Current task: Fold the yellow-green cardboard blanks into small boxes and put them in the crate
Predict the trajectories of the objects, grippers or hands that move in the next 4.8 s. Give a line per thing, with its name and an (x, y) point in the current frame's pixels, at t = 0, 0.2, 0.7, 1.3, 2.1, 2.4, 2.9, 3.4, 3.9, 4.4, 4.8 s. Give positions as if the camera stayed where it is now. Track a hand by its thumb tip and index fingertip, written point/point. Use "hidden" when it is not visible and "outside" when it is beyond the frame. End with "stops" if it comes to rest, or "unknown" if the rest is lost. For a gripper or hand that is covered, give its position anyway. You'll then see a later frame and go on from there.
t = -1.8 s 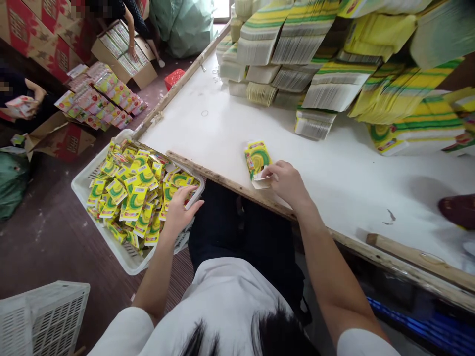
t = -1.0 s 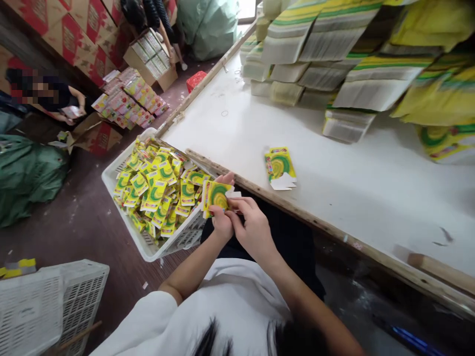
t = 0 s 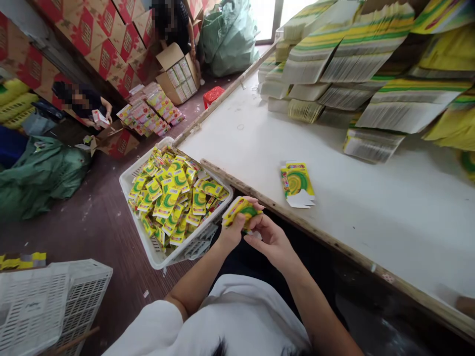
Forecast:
yellow-green cardboard box blank: (242, 212) (227, 209) (243, 212) (254, 220) (247, 230) (248, 228) (245, 221) (158, 173) hidden hidden hidden
left hand: (239, 210)/(252, 202) (211, 200)/(240, 196) (230, 203)/(229, 199) (264, 240)/(253, 207) (255, 239)/(255, 215) (251, 240)/(248, 215) (248, 238)/(250, 206) (180, 181)/(152, 164) (211, 196)/(206, 183) (229, 202)/(226, 190) (241, 215)/(240, 202)
right hand: (243, 235)/(249, 232) (234, 236)/(238, 218) (259, 218)/(252, 214) (270, 220)/(291, 191) (254, 232)/(244, 209) (255, 231)/(246, 211) (250, 232)/(239, 225) (281, 186)/(294, 179) (302, 190)/(297, 180) (303, 190)/(306, 179) (302, 189)/(313, 182)

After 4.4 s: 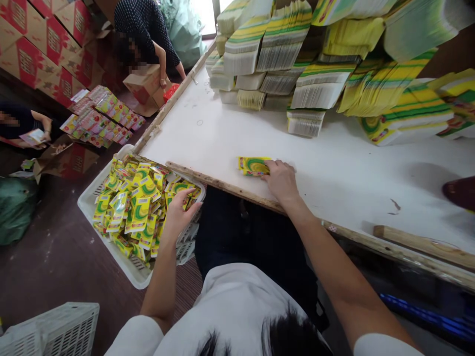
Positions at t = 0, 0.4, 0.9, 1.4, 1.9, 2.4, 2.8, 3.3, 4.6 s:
yellow-green cardboard box blank: (256, 166) (258, 166) (203, 204) (196, 205) (209, 202) (207, 212) (225, 220) (222, 220) (147, 190)
left hand: (199, 202)/(195, 190) (212, 212)/(209, 199) (199, 205)/(212, 185) (181, 204)/(202, 193) (208, 202)/(205, 199) (224, 232)/(206, 190) (231, 232)/(221, 200) (228, 231)/(221, 205) (155, 198)/(135, 185)
right hand: (263, 174)/(263, 164) (262, 173)/(268, 165) (212, 210)/(224, 200) (206, 222)/(211, 207) (221, 206)/(219, 204) (222, 212)/(209, 213) (219, 209)/(216, 188) (216, 223)/(213, 191) (258, 175)/(262, 168)

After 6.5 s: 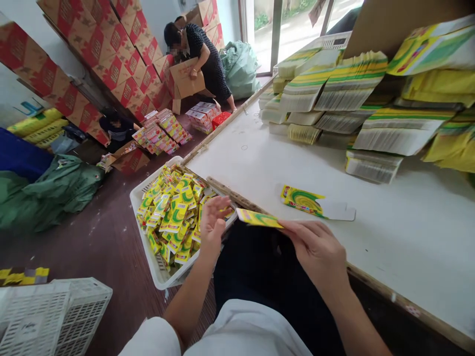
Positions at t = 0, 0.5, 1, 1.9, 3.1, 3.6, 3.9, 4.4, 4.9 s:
yellow-green cardboard box blank: (260, 220) (261, 235) (256, 237) (254, 240) hidden hidden hidden hidden hidden
yellow-green cardboard box blank: hidden hidden hidden hidden (310, 203) (317, 203) (316, 204) (262, 207) (229, 230)
left hand: (229, 223)/(225, 201) (269, 255)/(257, 217) (267, 257)/(264, 228) (263, 256)/(256, 218) (163, 201)/(140, 197) (154, 205)/(148, 203) (148, 193)/(145, 193) (216, 230)/(213, 203) (217, 216)/(239, 213)
right hand: (283, 228)/(274, 223) (274, 233)/(281, 206) (256, 248)/(254, 215) (258, 248)/(252, 249) (318, 214)/(325, 207) (324, 217)/(328, 209) (317, 213)/(326, 207) (262, 220)/(280, 212) (235, 261)/(238, 244)

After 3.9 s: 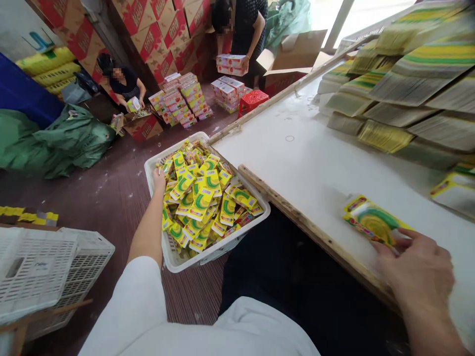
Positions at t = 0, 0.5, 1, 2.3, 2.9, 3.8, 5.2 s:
yellow-green cardboard box blank: (375, 223) (324, 218) (287, 242) (320, 263) (317, 267) (299, 259) hidden
left hand: (166, 166)/(162, 165) (264, 236)/(259, 199) (279, 223)/(301, 222) (329, 292)/(311, 245) (311, 287)/(314, 248) (294, 280)/(296, 247) (237, 188)/(230, 170)
right hand: (373, 235)/(389, 230) (325, 236)/(350, 230) (290, 282)/(295, 262) (339, 264)/(331, 235) (316, 279)/(320, 239) (315, 273)/(302, 259) (366, 228)/(395, 231)

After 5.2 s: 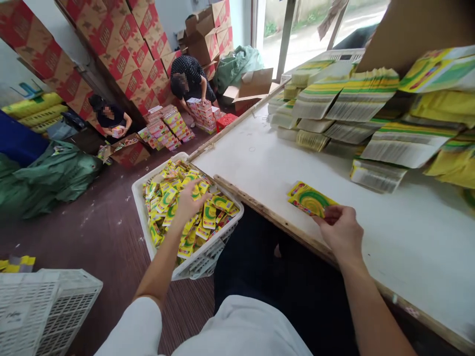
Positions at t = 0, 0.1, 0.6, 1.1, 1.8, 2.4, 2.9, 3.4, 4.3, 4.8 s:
yellow-green cardboard box blank: (312, 201) (301, 202) (238, 221) (264, 223) (267, 239) (261, 236) (266, 240) (256, 232) hidden hidden
left hand: (208, 193)/(202, 180) (240, 217)/(237, 200) (230, 204)/(245, 208) (244, 217)/(244, 206) (277, 260)/(268, 220) (265, 256)/(257, 223) (267, 255)/(266, 225) (259, 248)/(257, 216) (201, 201)/(194, 189) (247, 229)/(246, 212)
right hand: (309, 211)/(327, 210) (297, 214)/(317, 211) (244, 244)/(248, 230) (289, 232)/(279, 226) (271, 226)/(266, 215) (262, 243)/(253, 232) (263, 249)/(256, 245) (250, 240)/(249, 218) (319, 216)/(324, 213) (320, 216)/(329, 210)

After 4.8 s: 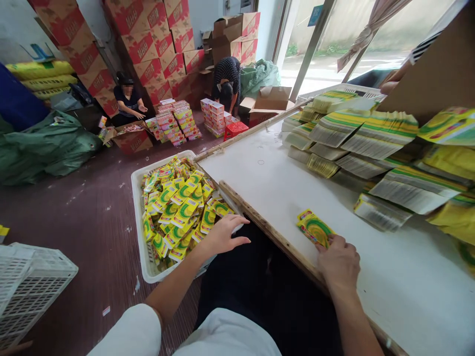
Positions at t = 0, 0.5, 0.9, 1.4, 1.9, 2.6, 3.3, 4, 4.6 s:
yellow-green cardboard box blank: (316, 229) (254, 231) (261, 232) (268, 244) (276, 263) (266, 255) (266, 254) hidden hidden
left hand: (251, 242)/(251, 224) (251, 219)/(264, 218) (263, 230)/(259, 222) (278, 276)/(265, 216) (276, 284)/(283, 243) (269, 275)/(266, 238) (263, 269)/(272, 239) (218, 200)/(202, 177) (263, 254)/(262, 236)
right hand: (321, 242)/(331, 237) (260, 248)/(270, 234) (264, 247)/(266, 239) (293, 256)/(277, 249) (276, 252)/(269, 233) (268, 265)/(257, 247) (265, 266)/(257, 252) (320, 240)/(323, 238) (321, 241)/(334, 238)

